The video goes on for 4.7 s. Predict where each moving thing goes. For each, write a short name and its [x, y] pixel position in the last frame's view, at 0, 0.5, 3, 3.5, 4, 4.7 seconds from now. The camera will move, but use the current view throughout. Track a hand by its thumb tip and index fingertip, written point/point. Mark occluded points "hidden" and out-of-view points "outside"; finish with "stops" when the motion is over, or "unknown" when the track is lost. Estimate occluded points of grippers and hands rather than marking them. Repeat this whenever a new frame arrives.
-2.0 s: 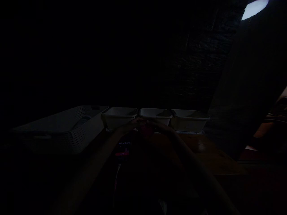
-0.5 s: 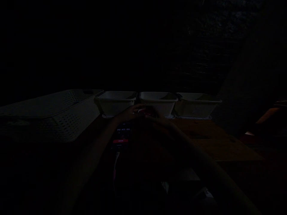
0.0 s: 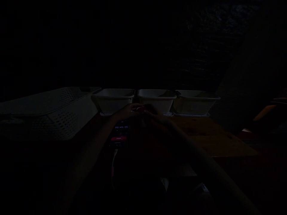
small jar with red lid: [140, 112] [143, 113] hidden [145, 116] [145, 111] [145, 108]

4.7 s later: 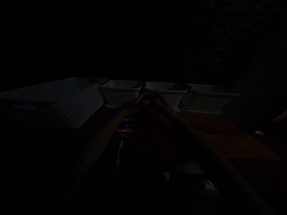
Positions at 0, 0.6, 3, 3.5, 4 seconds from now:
left hand: [149, 102]/[151, 95] [155, 102]/[156, 97] unknown
right hand: [155, 100]/[154, 94] [156, 100]/[154, 97] [152, 97]/[148, 94] [152, 96]/[149, 93] [152, 96]/[150, 92]

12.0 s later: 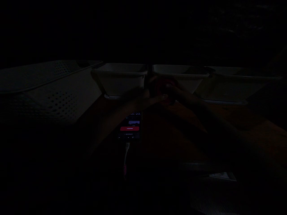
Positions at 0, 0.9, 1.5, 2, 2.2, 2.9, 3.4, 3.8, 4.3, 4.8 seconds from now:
left hand: [168, 97]/[165, 78] [170, 101]/[165, 74] [170, 100]/[163, 72] [168, 96]/[162, 73] [165, 89]/[160, 75] [164, 86]/[161, 77] [165, 87]/[161, 78] [164, 84]/[160, 79] stops
right hand: [166, 85]/[159, 79] [165, 89]/[162, 73] [164, 87]/[162, 74] [166, 82]/[163, 71] [165, 82]/[163, 71] [166, 83]/[164, 71] [166, 83]/[163, 72] [166, 81]/[163, 73] stops

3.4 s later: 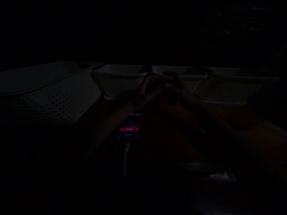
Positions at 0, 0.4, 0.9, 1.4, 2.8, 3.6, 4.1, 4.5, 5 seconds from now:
small jar with red lid: [165, 93] [165, 93] [165, 93] [166, 94] [165, 100] stops
left hand: [164, 88]/[160, 79] [163, 85]/[159, 80] [161, 84]/[160, 80] [161, 85]/[159, 81] [159, 92]/[157, 95] stops
right hand: [164, 84]/[162, 73] [164, 82]/[162, 74] [164, 83]/[162, 75] [164, 84]/[162, 76] [160, 90]/[155, 93] stops

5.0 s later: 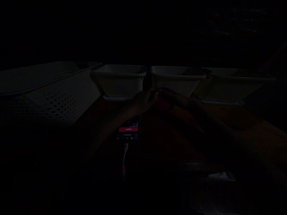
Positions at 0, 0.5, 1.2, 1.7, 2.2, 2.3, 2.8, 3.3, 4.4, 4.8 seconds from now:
left hand: [158, 93]/[157, 93] [159, 94]/[158, 93] [167, 108]/[165, 86] [165, 108]/[163, 94] [162, 110]/[161, 103] [162, 110]/[161, 104] [162, 110]/[157, 107] [162, 110]/[157, 107] [162, 110]/[158, 106] [162, 110]/[159, 102]
right hand: [158, 91]/[153, 93] [159, 91]/[154, 94] [167, 79]/[164, 89] [163, 79]/[158, 82] [154, 92]/[150, 92] [154, 93]/[151, 93] [155, 91]/[151, 94] [155, 95]/[151, 93] stops

